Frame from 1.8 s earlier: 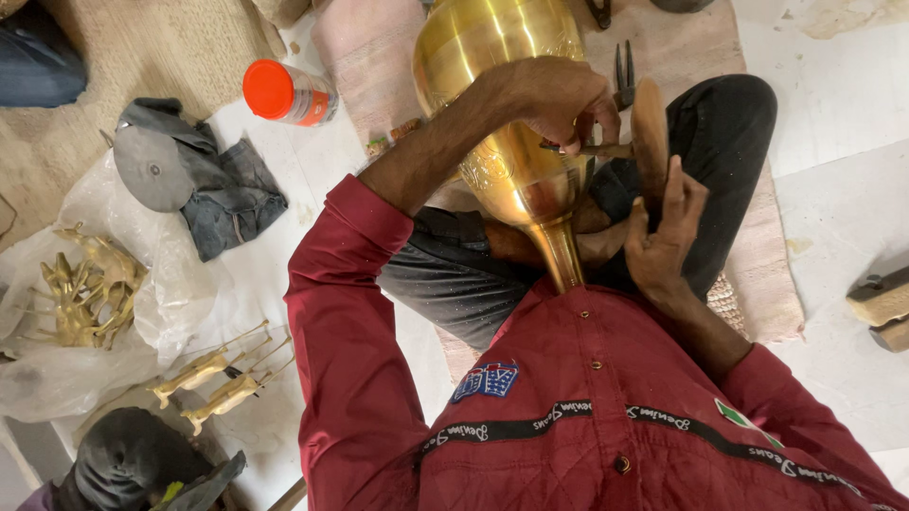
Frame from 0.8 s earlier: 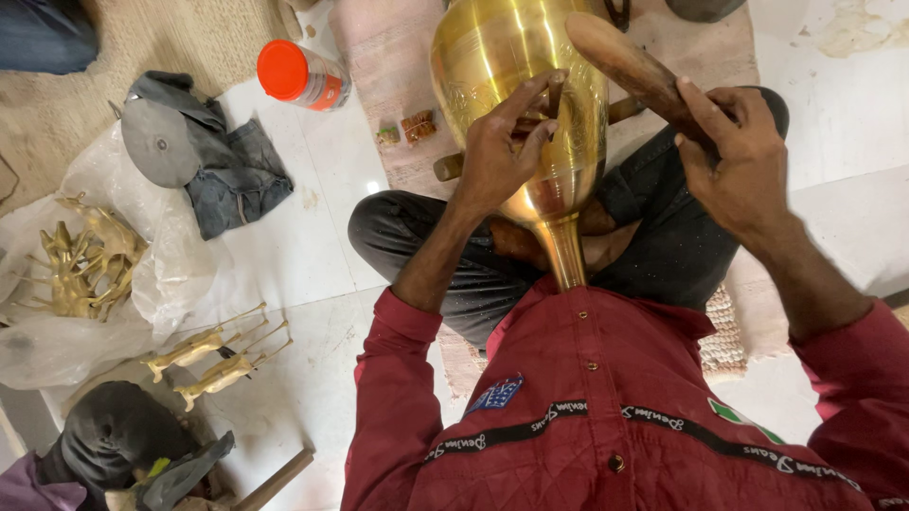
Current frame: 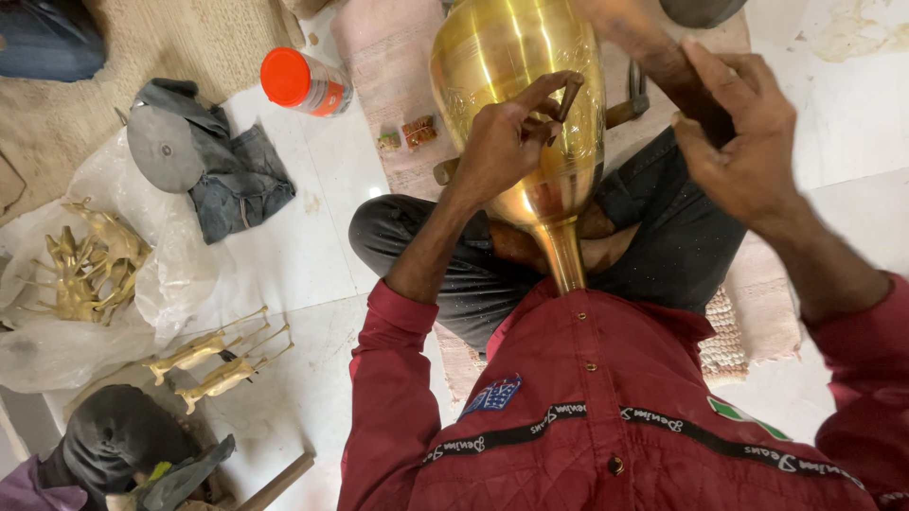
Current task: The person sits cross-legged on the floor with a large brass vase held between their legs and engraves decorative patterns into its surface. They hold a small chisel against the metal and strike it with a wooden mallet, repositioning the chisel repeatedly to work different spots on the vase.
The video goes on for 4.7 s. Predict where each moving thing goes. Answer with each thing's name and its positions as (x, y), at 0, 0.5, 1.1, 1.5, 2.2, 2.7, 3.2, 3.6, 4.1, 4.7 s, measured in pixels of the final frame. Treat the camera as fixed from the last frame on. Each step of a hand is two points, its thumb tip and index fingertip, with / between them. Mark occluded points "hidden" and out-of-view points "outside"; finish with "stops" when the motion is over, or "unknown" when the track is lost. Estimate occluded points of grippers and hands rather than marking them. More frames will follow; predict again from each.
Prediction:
small metal chisel: (565, 105) (567, 109) (577, 113) (583, 116) (593, 128) (598, 132) (597, 145) (599, 151) (598, 161) (594, 174)
wooden mallet stick: (665, 60) (712, 66) (634, 83) (709, 93) (675, 146) (671, 131) (688, 145) (662, 152) (671, 161) (685, 183)
left hand: (548, 127)/(569, 75) (552, 129)/(573, 75) (554, 123)/(588, 81) (554, 127)/(603, 84) (561, 137)/(610, 104) (573, 146)/(619, 111) (574, 151)/(621, 122) (576, 160)/(622, 133) (577, 165)/(621, 146) (568, 172)/(611, 158)
right hand: (685, 113)/(694, 39) (710, 117)/(742, 42) (700, 138)/(679, 82) (697, 155)/(715, 101) (684, 195)/(693, 144) (686, 209)/(698, 149) (685, 210)/(714, 162) (673, 227)/(688, 173) (674, 233)/(700, 184) (666, 232)/(695, 202)

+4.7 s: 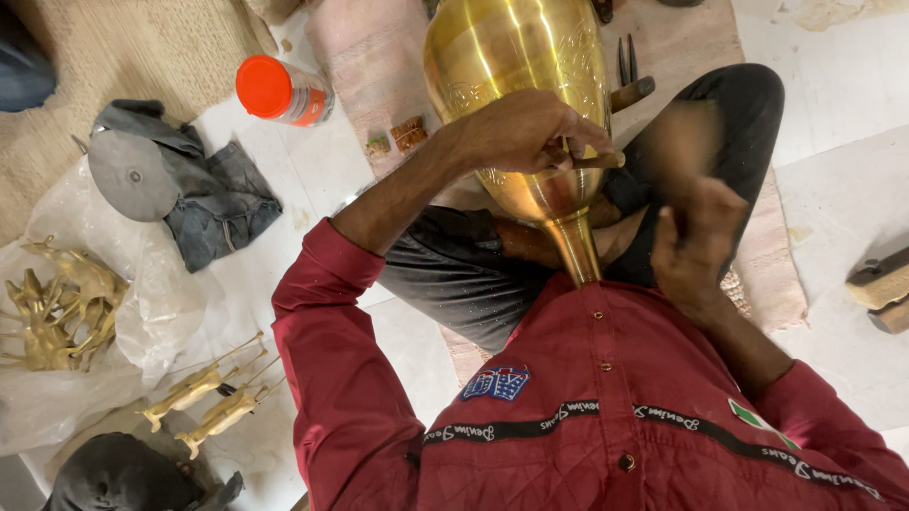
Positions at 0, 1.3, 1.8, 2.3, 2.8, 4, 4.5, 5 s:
small metal chisel: (592, 162) (582, 183) (539, 52) (568, 46) (577, 51) (560, 46) (546, 44) (535, 62)
wooden mallet stick: (685, 163) (701, 207) (651, 123) (633, 107) (651, 93) (712, 9) outside outside
left hand: (565, 162)/(608, 145) (556, 178)/(586, 176) (539, 75)/(542, 26) (557, 68)/(583, 18) (557, 70)/(600, 20) (548, 65)/(570, 15) (538, 66)/(548, 16) (532, 82)/(527, 29)
right hand: (667, 213)/(699, 181) (670, 215)/(715, 204) (662, 189)/(681, 127) (662, 172)/(663, 112) (686, 146)/(682, 87) (713, 44)/outside (696, 20)/outside (702, 19)/outside

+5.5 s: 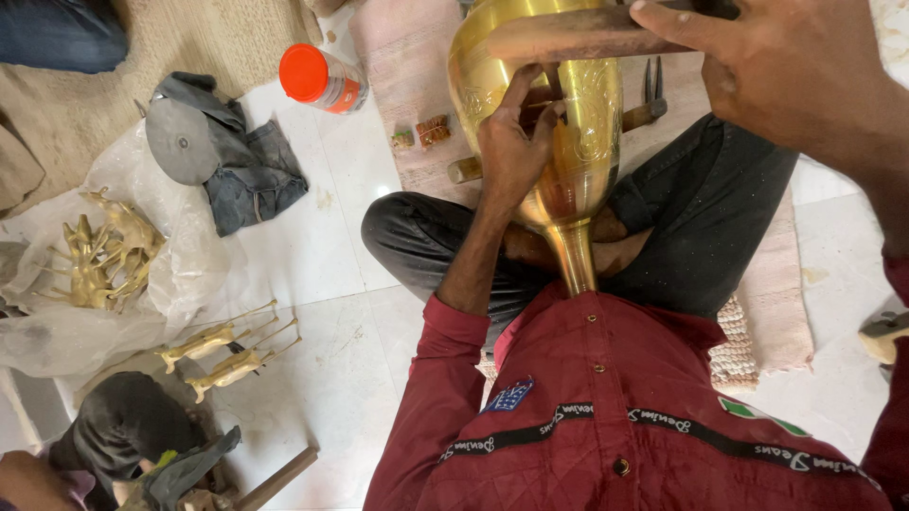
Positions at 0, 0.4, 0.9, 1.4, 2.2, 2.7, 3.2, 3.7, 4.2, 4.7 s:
small metal chisel: (554, 88) (552, 88) (550, 88) (544, 108) (544, 119) (540, 97) (552, 96) (553, 98) (576, 86) (591, 87)
wooden mallet stick: (604, 33) (594, 15) (586, 28) (574, 54) (560, 73) (636, 61) (640, 61) (605, 48) (656, 36) (721, 68)
left hand: (554, 107)/(544, 62) (556, 112)/(545, 63) (554, 113)/(540, 71) (557, 122)/(536, 84) (555, 121)/(533, 92) (555, 107)/(537, 76) (564, 113)/(545, 77) (560, 113)/(541, 72) (574, 106)/(578, 59) (587, 108)/(596, 54)
right hand: (712, 38)/(668, 19) (719, 46)/(672, 9) (701, 48)/(642, 23) (688, 61)/(636, 42) (667, 82)/(614, 60) (722, 91)/(684, 55) (737, 79)/(691, 54) (719, 60)/(669, 44) (737, 68)/(713, 30) (720, 108)/(737, 30)

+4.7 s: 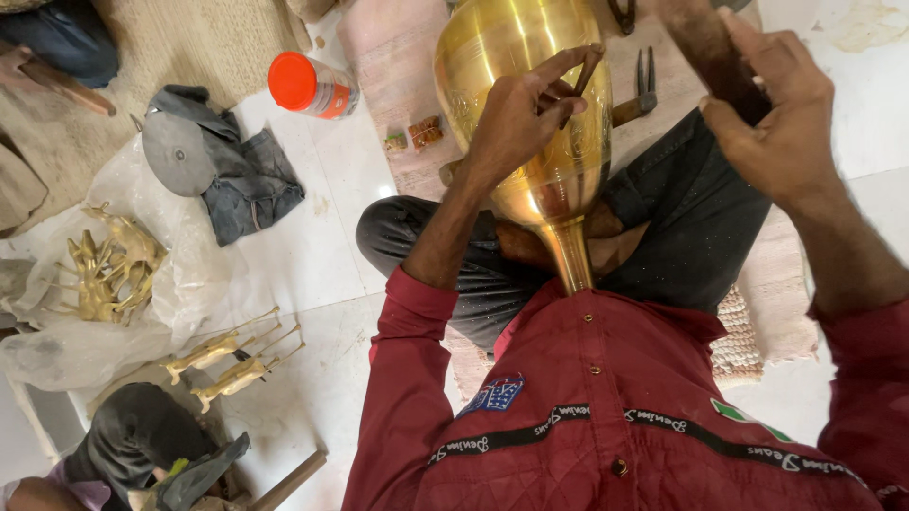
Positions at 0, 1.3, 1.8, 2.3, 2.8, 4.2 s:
small metal chisel: (582, 81) (611, 113) (619, 131) (617, 144) (583, 92) (568, 106)
wooden mallet stick: (712, 57) (746, 102) (691, 166) (670, 147) (653, 140) (637, 70)
left hand: (579, 103)/(585, 48) (597, 131)/(635, 87) (599, 140)/(640, 124) (593, 146)/(623, 141) (574, 112)/(595, 62) (559, 126)/(570, 81)
right hand: (712, 98)/(727, 18) (697, 181)/(759, 121) (668, 210)/(702, 159) (660, 217)/(691, 166) (654, 210)/(678, 152) (694, 117)/(687, 69)

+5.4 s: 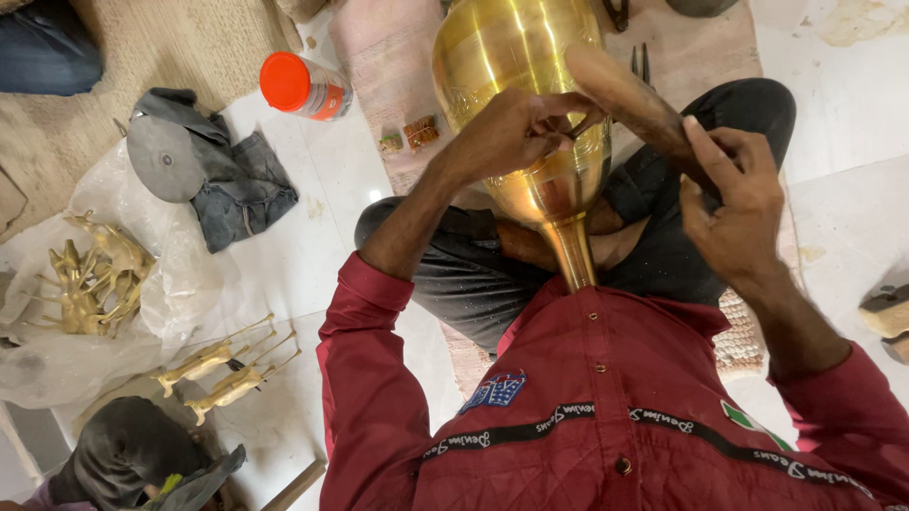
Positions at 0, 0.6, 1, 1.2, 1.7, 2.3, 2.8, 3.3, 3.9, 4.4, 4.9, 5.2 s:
small metal chisel: (579, 128) (578, 136) (582, 136) (584, 138) (585, 148) (566, 72) (608, 68) (611, 73) (612, 70) (611, 70) (609, 76) (612, 68)
wooden mallet stick: (645, 116) (721, 108) (651, 129) (652, 127) (682, 130) (665, 136) (631, 147) (684, 123) (679, 90) (737, 80) (736, 81) (726, 81)
left hand: (566, 137)/(602, 104) (566, 156)/(596, 112) (566, 148)/(600, 110) (574, 159)/(600, 123) (566, 155)/(604, 129) (560, 91)/(580, 41) (585, 89)/(627, 56) (587, 92)/(633, 49) stops
right hand: (688, 182)/(688, 134) (693, 187)/(728, 136) (678, 198)/(690, 145) (682, 200)/(687, 145) (687, 194)/(720, 151) (666, 210)/(693, 150) (652, 212)/(664, 157) (672, 190)/(706, 133) (683, 169)/(711, 109) (692, 156)/(752, 105) (689, 158)/(750, 99) (688, 155)/(742, 104)

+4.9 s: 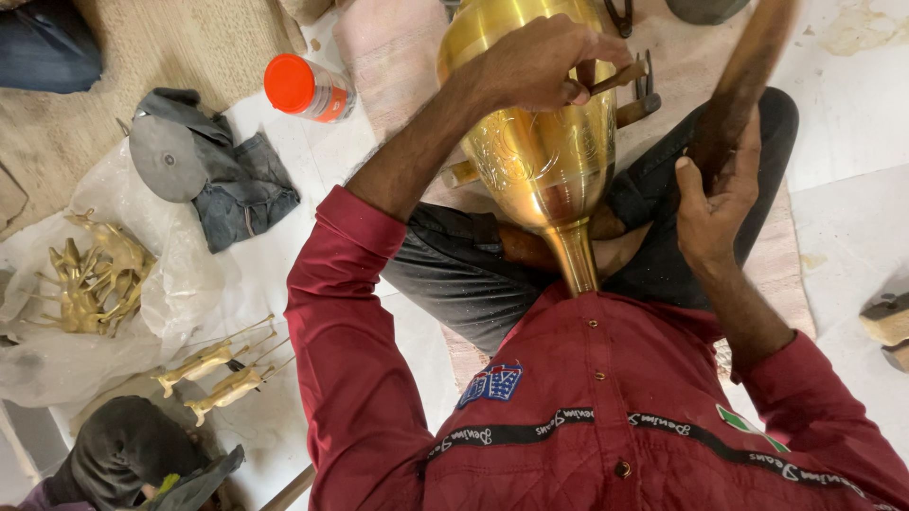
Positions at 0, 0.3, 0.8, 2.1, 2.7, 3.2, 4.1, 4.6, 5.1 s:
small metal chisel: (612, 81) (616, 74) (615, 77) (610, 72) (608, 65) (600, 61) (572, 67) (566, 69) (560, 74)
wooden mallet stick: (739, 88) (729, 87) (713, 88) (749, 69) (733, 62) (703, 61) (654, 34) (691, 30) (693, 30)
left hand: (585, 95)/(625, 56) (589, 96)/(630, 54) (589, 94)/(627, 60) (581, 85)/(621, 49) (572, 82)/(617, 41) (578, 81)/(615, 30) (563, 86)/(581, 41) (556, 91)/(567, 46) (552, 98)/(557, 52)
right hand: (691, 164)/(753, 106) (691, 161)/(745, 110) (690, 155)/(732, 99) (708, 132)/(767, 74) (704, 123)/(743, 62) (711, 115)/(715, 62) (718, 78)/(690, 22) (717, 61)/(695, 10) (690, 50)/outside

